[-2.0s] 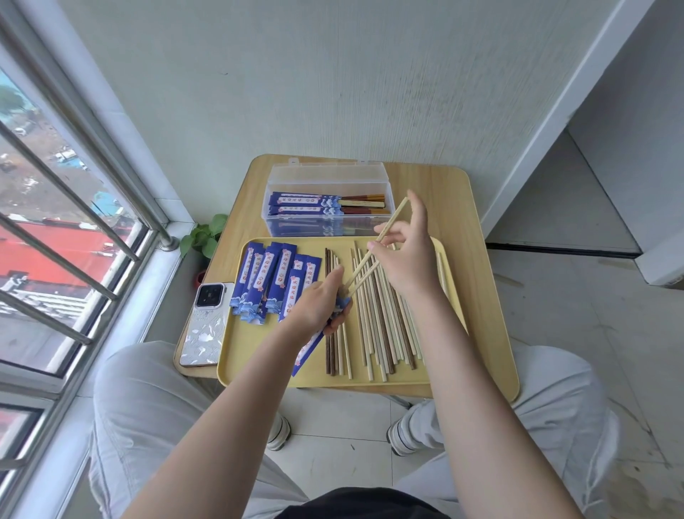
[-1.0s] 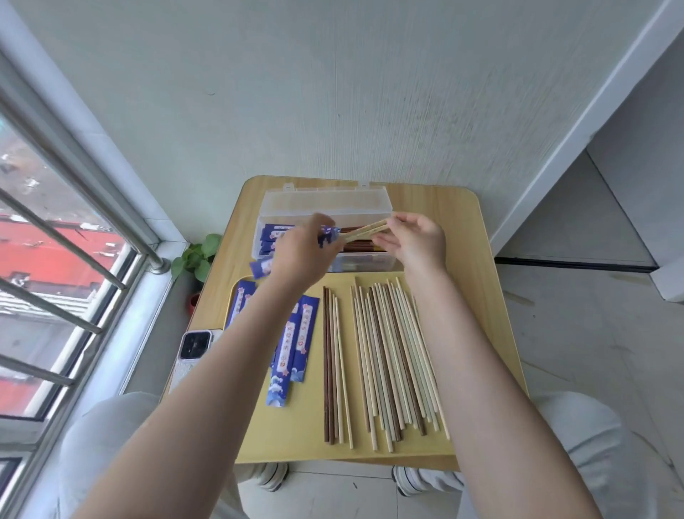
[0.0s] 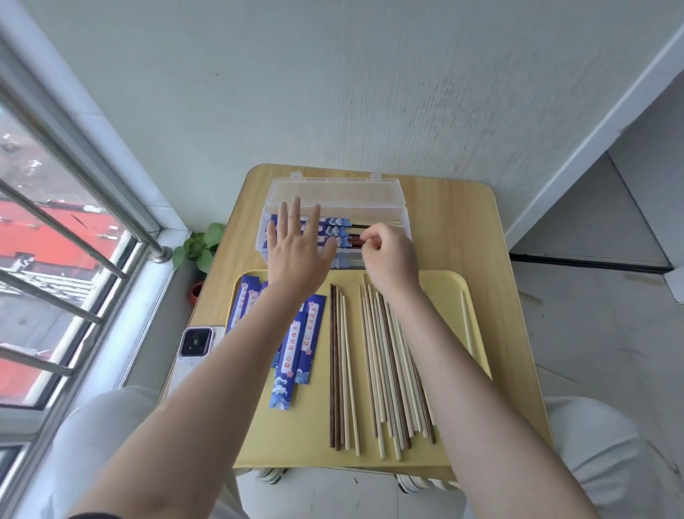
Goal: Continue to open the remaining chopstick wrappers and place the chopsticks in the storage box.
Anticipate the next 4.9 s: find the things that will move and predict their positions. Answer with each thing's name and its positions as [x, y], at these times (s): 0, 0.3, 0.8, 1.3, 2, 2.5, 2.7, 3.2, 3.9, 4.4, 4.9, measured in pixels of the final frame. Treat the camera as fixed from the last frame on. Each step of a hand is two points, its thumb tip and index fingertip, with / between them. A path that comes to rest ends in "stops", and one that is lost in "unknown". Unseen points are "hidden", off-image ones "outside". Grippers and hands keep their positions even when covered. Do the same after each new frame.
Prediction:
blue paper chopstick sleeve: [311, 336] [308, 341] [302, 325] [322, 328] [360, 334] [355, 353] [348, 351] [360, 390] [359, 353] [336, 401] [349, 414]
light wooden chopstick: [468, 326] [468, 326] [468, 326] [468, 326] [468, 326] [455, 375] [433, 374] [406, 359] [418, 337] [437, 296] [447, 290]
left hand: [331, 237]/[315, 209] [313, 319]/[303, 317] [301, 323]/[301, 321] [321, 319]/[315, 318] [358, 326]/[362, 332] [362, 354]/[354, 353] [354, 348]/[346, 348] [395, 351]/[380, 359] [368, 349]/[357, 356] [349, 312]/[371, 355] [364, 320]/[376, 385]
right hand: [372, 240]/[363, 237] [331, 317]/[330, 327] [334, 323]/[330, 325] [341, 333]/[348, 312] [430, 315]/[431, 315] [450, 352]/[449, 341] [428, 351]/[429, 351] [404, 332]/[402, 319] [399, 329]/[389, 329] [427, 290]/[420, 299] [433, 281]/[428, 287]

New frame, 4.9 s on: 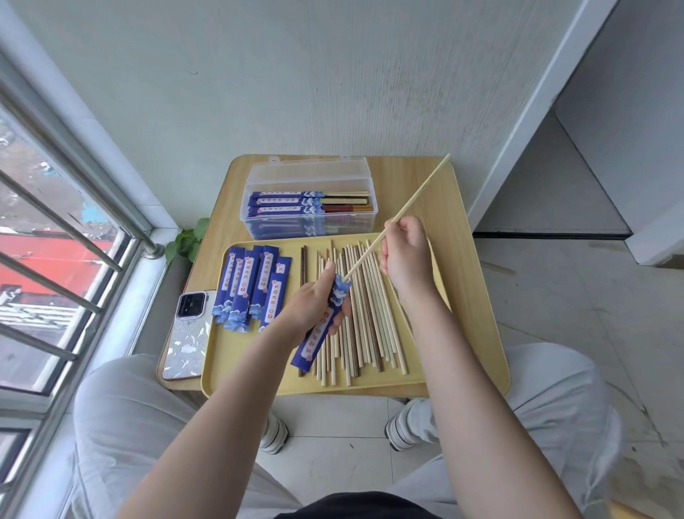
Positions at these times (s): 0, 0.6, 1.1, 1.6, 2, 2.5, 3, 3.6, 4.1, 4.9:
blue paper chopstick sleeve: [321, 324] [321, 324] [325, 327] [327, 336] [329, 330] [320, 321] [316, 323] [329, 321] [329, 319] [326, 335]
light wooden chopstick: [394, 220] [359, 272] [355, 284] [348, 288] [344, 279] [327, 273] [333, 281] [355, 296] stops
light wooden chopstick: [405, 316] [405, 316] [405, 316] [403, 317] [372, 287] [362, 264] [367, 235] [402, 237] [403, 238] [378, 273]
left hand: [334, 261]/[348, 316] [348, 282]/[349, 297] [349, 290]/[352, 304] [345, 295]/[346, 302] [340, 288]/[344, 296] [322, 280]/[330, 286] [324, 293]/[335, 295] [334, 297]/[342, 310] [335, 295]/[345, 309] [353, 297]/[356, 310]
right hand: [389, 224]/[386, 231] [373, 240]/[378, 237] [390, 253]/[387, 238] [400, 304]/[405, 306] [373, 282]/[375, 274] [376, 262]/[364, 259] [368, 244]/[375, 246] [401, 227]/[409, 235] [402, 225]/[409, 233] [406, 237]/[421, 215]

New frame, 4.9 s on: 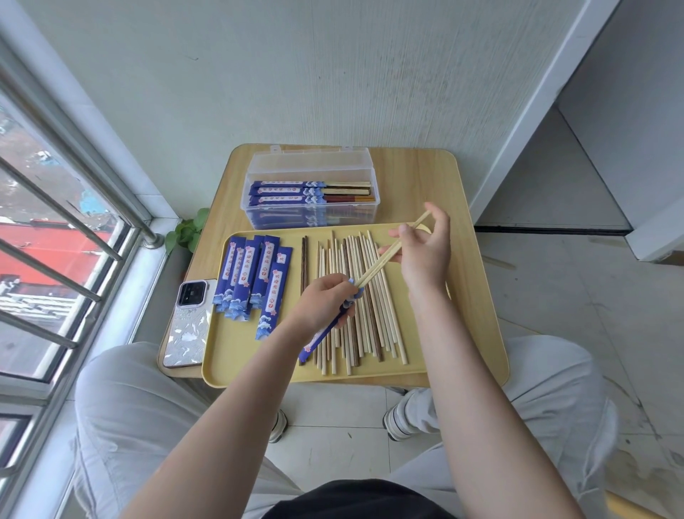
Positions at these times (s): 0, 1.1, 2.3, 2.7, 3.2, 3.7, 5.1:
blue paper chopstick sleeve: [327, 324] [299, 182] [289, 187] stops
light wooden chopstick: [361, 284] [343, 186] [331, 187] stops
light wooden chopstick: [379, 263] [342, 181] [331, 183] stops
blue paper chopstick sleeve: [274, 292] [274, 292] [275, 283] [266, 282] [274, 265] [284, 264] [324, 311]
light wooden chopstick: hidden [379, 280] [379, 280] [379, 280] [379, 280] [379, 280] [383, 303]
left hand: [354, 287]/[357, 300] [311, 199]/[294, 169] [280, 275]/[277, 267] [265, 274]/[267, 271] [269, 257]/[266, 261] [270, 260]/[266, 265] [334, 297]/[335, 303]
right hand: [408, 228]/[424, 206] [385, 179]/[387, 177] [316, 266]/[320, 278] [317, 270]/[316, 279] [290, 284]/[301, 275] [311, 278]/[318, 261] [379, 297]/[392, 304]

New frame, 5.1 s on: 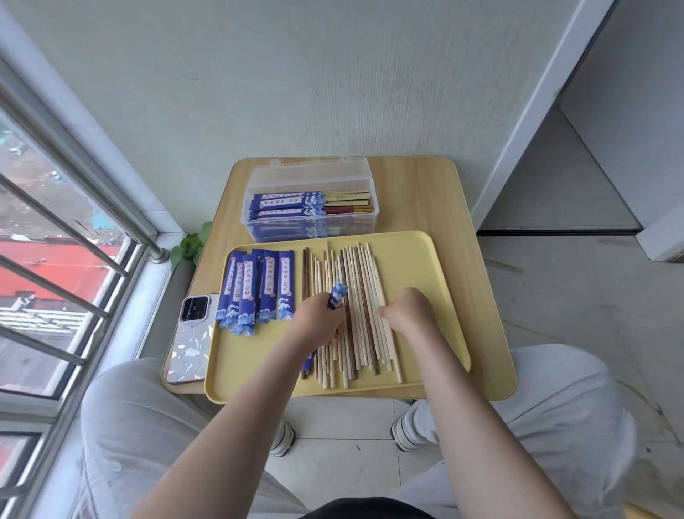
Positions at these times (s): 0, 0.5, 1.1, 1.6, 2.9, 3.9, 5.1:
blue paper chopstick sleeve: [324, 324] [325, 323] [319, 302] [313, 301] [300, 308] [303, 309] [297, 305]
light wooden chopstick: [385, 314] [377, 299] [379, 232] [387, 226] [310, 286] [314, 287] [316, 285]
light wooden chopstick: hidden hidden hidden hidden [336, 316] [341, 303] [357, 226]
left hand: [336, 309]/[336, 315] [337, 310]/[336, 314] [335, 306]/[322, 316] [329, 308]/[318, 316] [311, 317]/[304, 313] [326, 319]/[302, 312] [315, 304]/[309, 312]
right hand: [381, 307]/[394, 314] [380, 291]/[377, 277] [377, 237]/[366, 245] [387, 228]/[373, 237] [337, 322]/[345, 299] [338, 312]/[347, 315] [365, 206]/[352, 221]

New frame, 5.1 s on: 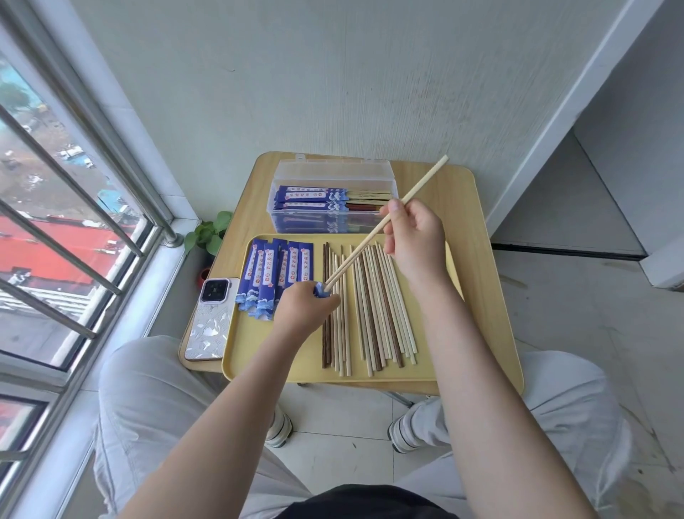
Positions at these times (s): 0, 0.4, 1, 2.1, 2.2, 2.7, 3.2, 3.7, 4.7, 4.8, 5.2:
blue paper chopstick sleeve: [317, 294] [329, 290] [327, 263] [310, 192] stops
light wooden chopstick: [337, 276] [351, 276] [350, 253] [352, 195] stops
light wooden chopstick: [385, 222] [375, 243] [350, 248] [352, 191] stops
blue paper chopstick sleeve: [306, 273] [306, 273] [306, 273] [306, 273] [306, 273] [306, 273] [306, 273] [313, 267] [339, 278] [333, 280] [301, 320]
left hand: [334, 295]/[328, 302] [348, 294]/[339, 303] [339, 265]/[333, 273] [324, 226]/[313, 198] [325, 226]/[313, 199] [329, 225]/[315, 208] [303, 256]/[298, 253] [317, 289]/[301, 274] [334, 283]/[329, 277] [325, 287]/[320, 291] [312, 301]/[310, 310]
right hand: [395, 203]/[382, 216] [381, 225]/[384, 213] [386, 217]/[375, 211] [383, 196]/[374, 199] [371, 205]/[367, 209] [358, 217]/[359, 214] [328, 259]/[329, 264] [323, 294]/[341, 290] [339, 268]/[341, 282] [347, 270]/[346, 278] [326, 308]/[336, 305]

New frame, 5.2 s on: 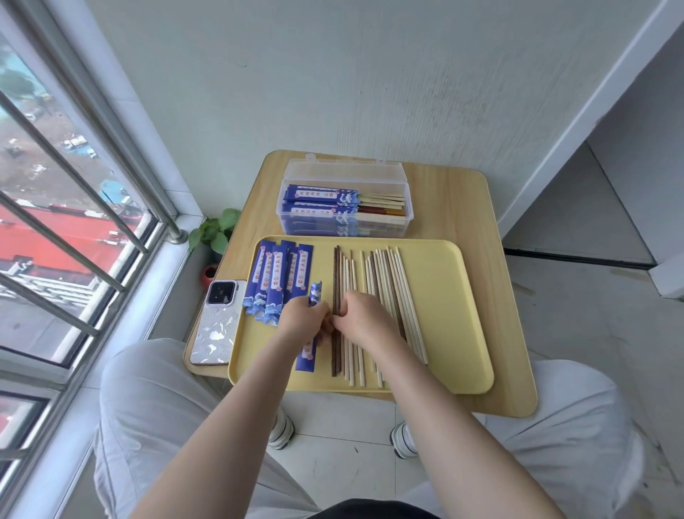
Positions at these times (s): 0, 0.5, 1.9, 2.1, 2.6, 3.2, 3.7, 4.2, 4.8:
blue paper chopstick sleeve: [310, 326] [309, 329] [327, 293] [328, 293] [334, 291] [303, 322] [297, 325] [310, 307] [325, 300]
dark brown chopstick: [335, 311] [342, 307] [420, 220] [416, 227] [357, 264] [320, 276] [311, 273] [330, 278] [346, 280]
dark brown chopstick: [339, 310] [339, 310] [339, 310] [339, 310] [339, 310] [339, 310] [344, 291] [388, 221] [368, 233]
left hand: [321, 307]/[319, 316] [327, 312]/[320, 319] [336, 295]/[335, 296] [337, 296]/[337, 297] [346, 293]/[343, 299] [325, 292]/[317, 305] [306, 282]/[313, 295] [331, 296]/[325, 306] [346, 300]/[333, 308]
right hand: [335, 314]/[345, 311] [330, 318]/[351, 294] [423, 212]/[412, 220] [421, 218]/[409, 227] [353, 269]/[353, 278] [348, 286]/[352, 279] [338, 293]/[331, 293] [392, 212]/[381, 221] [367, 230]/[366, 223]

